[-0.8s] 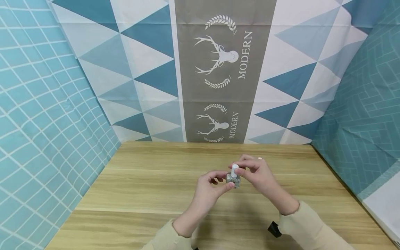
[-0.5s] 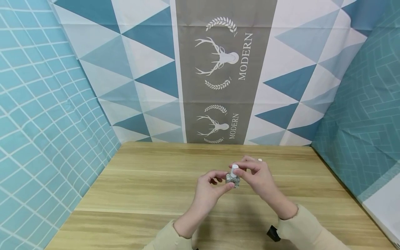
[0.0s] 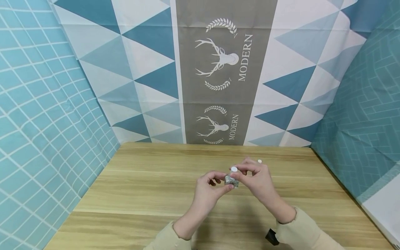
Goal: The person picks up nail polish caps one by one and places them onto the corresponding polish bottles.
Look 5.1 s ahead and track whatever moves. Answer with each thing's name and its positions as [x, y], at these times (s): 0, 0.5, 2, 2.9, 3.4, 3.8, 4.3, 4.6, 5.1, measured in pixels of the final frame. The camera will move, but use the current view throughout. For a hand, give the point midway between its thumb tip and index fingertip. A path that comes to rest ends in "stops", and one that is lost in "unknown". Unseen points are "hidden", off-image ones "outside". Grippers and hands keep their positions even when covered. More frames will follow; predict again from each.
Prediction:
clear nail polish bottle: [231, 181] [232, 182] [233, 182] [231, 181] [232, 182] [233, 181] [232, 181] [232, 180] [239, 175]
white nail polish cap: [234, 171] [234, 173] [235, 173] [235, 170] [234, 172] [234, 170] [234, 169] [233, 169] [242, 164]
left hand: [228, 183] [229, 183] [231, 183] [229, 182] [230, 183] [230, 181] [230, 181] [230, 181] [229, 174]
right hand: [229, 173] [228, 173] [229, 175] [228, 172] [228, 174] [228, 172] [228, 171] [228, 170] [237, 165]

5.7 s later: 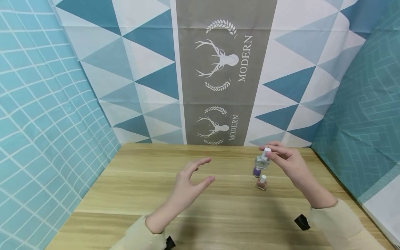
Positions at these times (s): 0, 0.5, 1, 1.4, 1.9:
clear nail polish bottle: [262, 162] [273, 163] [278, 167] [276, 171] [270, 175]
white nail polish cap: [266, 152] [277, 154] [282, 159] [280, 164] [272, 168]
left hand: [210, 170] [191, 173] [184, 175] [186, 181] [186, 184]
right hand: [261, 152] [273, 155] [278, 159] [277, 163] [269, 167]

